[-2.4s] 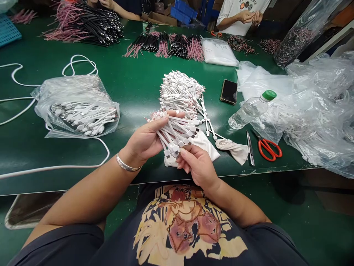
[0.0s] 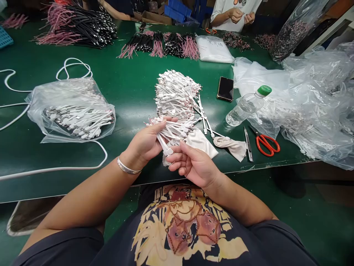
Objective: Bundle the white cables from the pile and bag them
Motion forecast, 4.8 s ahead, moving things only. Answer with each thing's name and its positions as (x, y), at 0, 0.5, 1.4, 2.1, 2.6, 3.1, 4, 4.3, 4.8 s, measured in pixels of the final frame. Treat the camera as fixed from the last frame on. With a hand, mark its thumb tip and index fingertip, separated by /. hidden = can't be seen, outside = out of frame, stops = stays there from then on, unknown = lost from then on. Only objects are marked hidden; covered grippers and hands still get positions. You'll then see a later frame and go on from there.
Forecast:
right hand: (180, 141)/(171, 150) (179, 145)/(172, 150) (169, 158)/(170, 154) (168, 150)/(164, 154) (168, 159)/(170, 157) (169, 159)/(173, 162) (172, 155)/(174, 161) (174, 149)/(175, 155) (171, 153)/(173, 157)

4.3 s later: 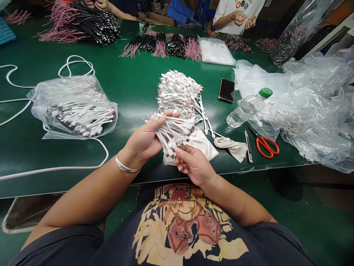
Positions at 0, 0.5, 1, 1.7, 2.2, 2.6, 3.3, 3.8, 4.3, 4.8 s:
right hand: (176, 148)/(176, 154) (173, 152)/(174, 156) (166, 156)/(165, 156) (163, 156)/(163, 154) (170, 156)/(172, 158) (171, 157)/(171, 157) (172, 157)/(171, 159) (173, 155)/(170, 163) (173, 156)/(167, 167) (165, 166)/(164, 168)

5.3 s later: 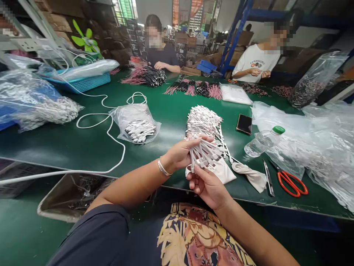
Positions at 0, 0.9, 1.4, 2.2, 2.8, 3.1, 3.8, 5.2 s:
bunch of short white cables: (202, 152) (193, 154) (195, 155) stops
left hand: (202, 140)/(210, 139) (188, 141)/(192, 139) (190, 141)/(195, 138) (191, 143)/(195, 141) (191, 145)/(195, 141) (191, 144)/(195, 141) (195, 145)/(198, 142) (194, 145)/(196, 137)
right hand: (195, 165)/(191, 171) (183, 177)/(183, 178) (188, 180)/(185, 177) (194, 177)/(187, 181) (186, 179)/(188, 189) (196, 181)/(194, 186) (202, 177)/(202, 183) (196, 181)/(193, 184)

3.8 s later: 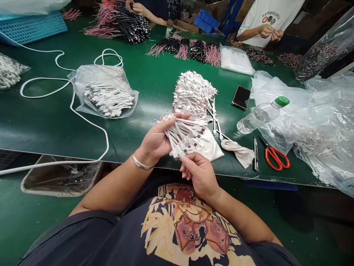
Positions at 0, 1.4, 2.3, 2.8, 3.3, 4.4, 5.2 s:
bunch of short white cables: (181, 134) (179, 133) (180, 134) (169, 129) (167, 131) (178, 138) (178, 137)
left hand: (176, 119)/(180, 116) (176, 120)/(179, 110) (177, 120)/(183, 111) (167, 114)/(170, 105) (165, 117)/(167, 108) (176, 124)/(180, 116) (177, 123)/(181, 116)
right hand: (183, 157)/(184, 163) (175, 162)/(173, 165) (174, 157)/(173, 167) (230, 186)/(224, 184) outside (178, 158)/(178, 157) (176, 162)/(175, 168)

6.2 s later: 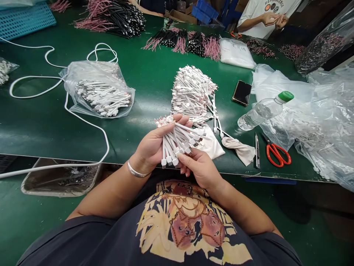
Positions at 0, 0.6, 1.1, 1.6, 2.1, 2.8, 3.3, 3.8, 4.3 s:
bunch of short white cables: (178, 138) (177, 138) (177, 139) (176, 139) (174, 143) stops
right hand: (180, 154)/(180, 160) (178, 156)/(176, 155) (178, 157)/(177, 162) (182, 153)/(182, 154) (187, 152)/(186, 156) (189, 150)/(189, 154) (181, 157)/(179, 154) (182, 155)/(179, 152) (177, 157)/(177, 157)

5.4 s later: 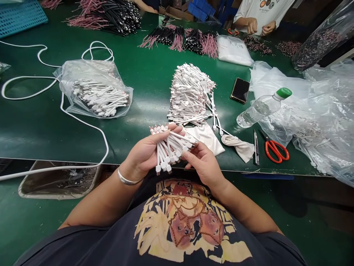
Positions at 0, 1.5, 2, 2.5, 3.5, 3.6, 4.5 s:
left hand: (170, 134)/(175, 125) (173, 136)/(178, 130) (172, 136)/(176, 129) (175, 137)/(180, 129) (174, 137)/(177, 130) stops
right hand: (184, 153)/(184, 145) (194, 151)/(194, 151) (191, 151)/(191, 150) (198, 145)/(192, 143) (193, 144)/(191, 150) (194, 141)/(193, 148) (186, 156)/(183, 151)

